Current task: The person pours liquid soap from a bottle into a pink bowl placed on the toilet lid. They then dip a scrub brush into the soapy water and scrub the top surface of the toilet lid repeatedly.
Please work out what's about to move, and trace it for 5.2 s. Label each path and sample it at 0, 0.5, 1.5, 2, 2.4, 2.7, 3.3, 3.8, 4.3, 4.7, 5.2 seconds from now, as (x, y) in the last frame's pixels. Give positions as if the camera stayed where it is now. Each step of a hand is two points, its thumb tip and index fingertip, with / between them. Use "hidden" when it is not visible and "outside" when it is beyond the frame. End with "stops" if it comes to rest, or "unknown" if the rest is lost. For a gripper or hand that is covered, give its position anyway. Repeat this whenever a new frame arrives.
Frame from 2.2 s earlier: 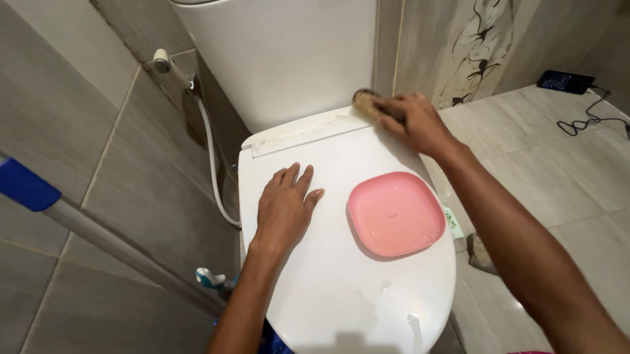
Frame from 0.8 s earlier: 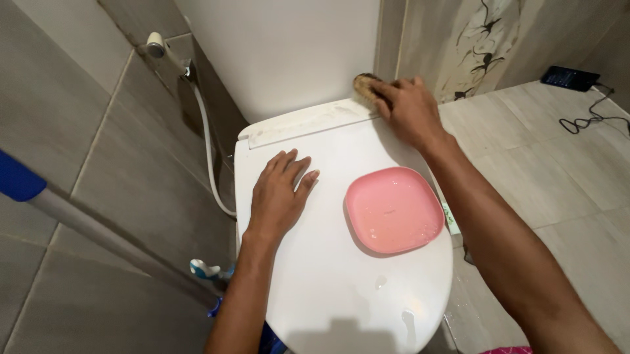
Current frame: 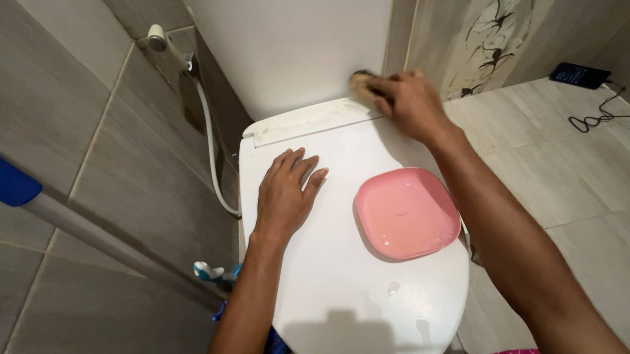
dark scrub brush with tan bristles: (367, 87) (367, 90) (358, 95) (354, 101) (370, 88) (386, 88) (380, 86) (371, 88) (382, 84) (381, 92) (382, 93)
right hand: (374, 105)/(372, 84) (378, 105)/(373, 85) (367, 108)/(363, 87) (365, 116)/(355, 95) (377, 104)/(373, 80) (396, 98)/(387, 77) (384, 102)/(381, 80) (376, 107)/(372, 84) (387, 104)/(385, 80) (392, 112)/(384, 89) (392, 113)/(384, 91)

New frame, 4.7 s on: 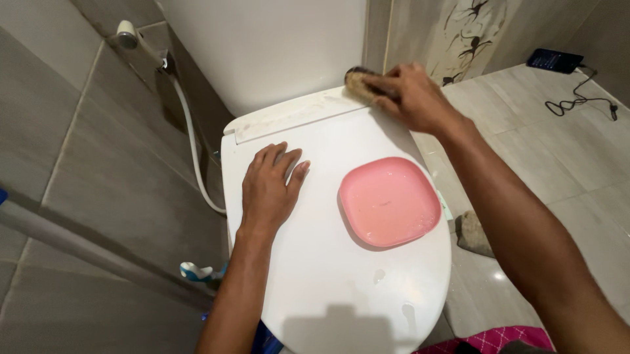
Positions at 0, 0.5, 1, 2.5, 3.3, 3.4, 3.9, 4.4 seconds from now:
dark scrub brush with tan bristles: (363, 85) (364, 86) (339, 89) (315, 102) (310, 104) (295, 117) (288, 118) (278, 100)
left hand: (306, 166)/(298, 154) (306, 166)/(298, 153) (306, 163)/(298, 152) (305, 162)/(296, 152) (303, 162)/(296, 152) (303, 162)/(295, 151) (301, 157)/(292, 153) (283, 153)/(265, 146)
right hand: (375, 105)/(366, 82) (374, 106)/(366, 84) (350, 103)/(343, 84) (330, 112)/(315, 94) (328, 112)/(306, 99) (316, 121)/(294, 109) (309, 122)/(284, 113) (295, 112)/(276, 95)

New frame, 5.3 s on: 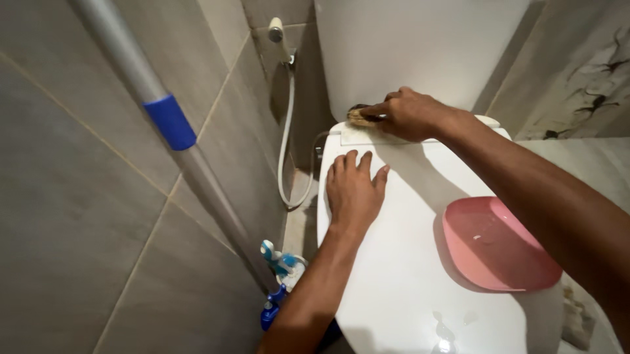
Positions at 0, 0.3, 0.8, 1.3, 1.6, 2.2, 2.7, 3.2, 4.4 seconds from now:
dark scrub brush with tan bristles: (363, 117) (347, 123) (344, 129) (347, 124) (369, 116) (362, 116) (353, 117) (333, 127) (346, 135)
right hand: (376, 128)/(362, 112) (358, 133)/(344, 118) (361, 142)/(344, 123) (359, 136)/(344, 118) (382, 131)/(366, 111) (371, 127)/(359, 110) (368, 129)/(351, 113) (353, 130)/(329, 127) (367, 149)/(346, 130)

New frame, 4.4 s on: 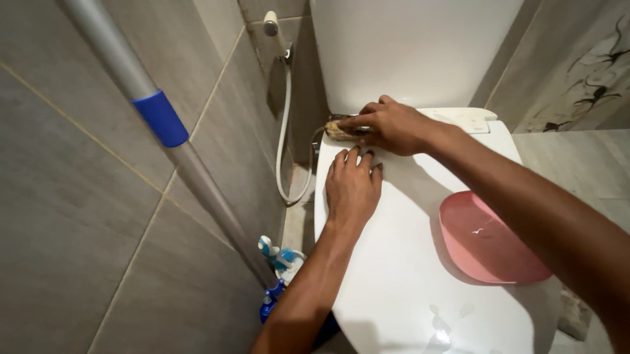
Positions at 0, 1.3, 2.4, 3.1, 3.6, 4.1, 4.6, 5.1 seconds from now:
dark scrub brush with tan bristles: (344, 129) (353, 113) (363, 110) (358, 121) (360, 123) (368, 126) (378, 120) (348, 120)
right hand: (365, 142)/(343, 124) (366, 126)/(351, 109) (373, 119)/(360, 105) (370, 133)/(356, 111) (381, 134)/(360, 113) (383, 139)/(364, 119) (388, 132)/(373, 111) (364, 130)/(349, 111)

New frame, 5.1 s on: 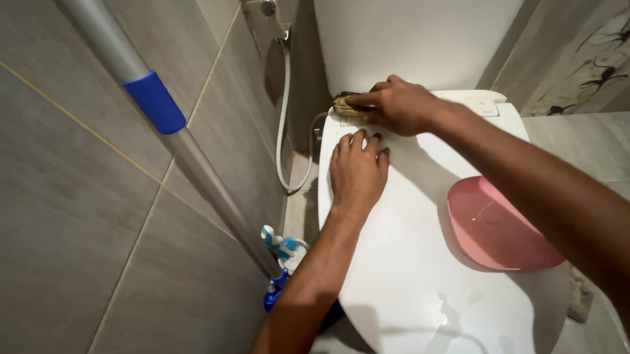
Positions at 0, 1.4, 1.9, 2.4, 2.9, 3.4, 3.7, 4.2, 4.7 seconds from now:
dark scrub brush with tan bristles: (349, 105) (352, 97) (356, 96) (360, 93) (375, 92) (381, 94) (375, 107) (374, 105) (354, 104)
right hand: (365, 116)/(350, 96) (360, 109)/(349, 91) (373, 110)/(352, 90) (380, 108)/(357, 87) (390, 104)/(372, 85) (397, 107)/(377, 87) (393, 120)/(370, 102) (394, 118)/(373, 95) (371, 114)/(358, 96)

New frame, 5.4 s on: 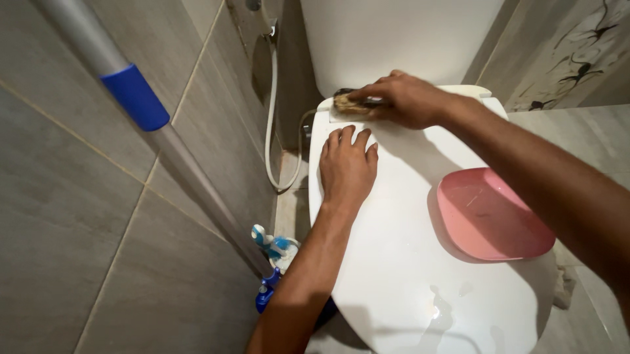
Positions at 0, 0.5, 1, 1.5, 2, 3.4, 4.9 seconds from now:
dark scrub brush with tan bristles: (353, 102) (361, 104) (363, 103) (385, 105) (382, 102) (385, 89) (393, 101)
left hand: (374, 147)/(367, 132) (374, 147)/(367, 132) (374, 147)/(368, 132) (375, 151)/(367, 134) (388, 157)/(376, 135) (382, 150)/(368, 132) (380, 148)/(366, 130)
right hand: (372, 117)/(355, 95) (381, 114)/(364, 97) (383, 118)/(366, 98) (406, 118)/(386, 98) (398, 114)/(381, 94) (397, 103)/(382, 82) (412, 108)/(387, 98)

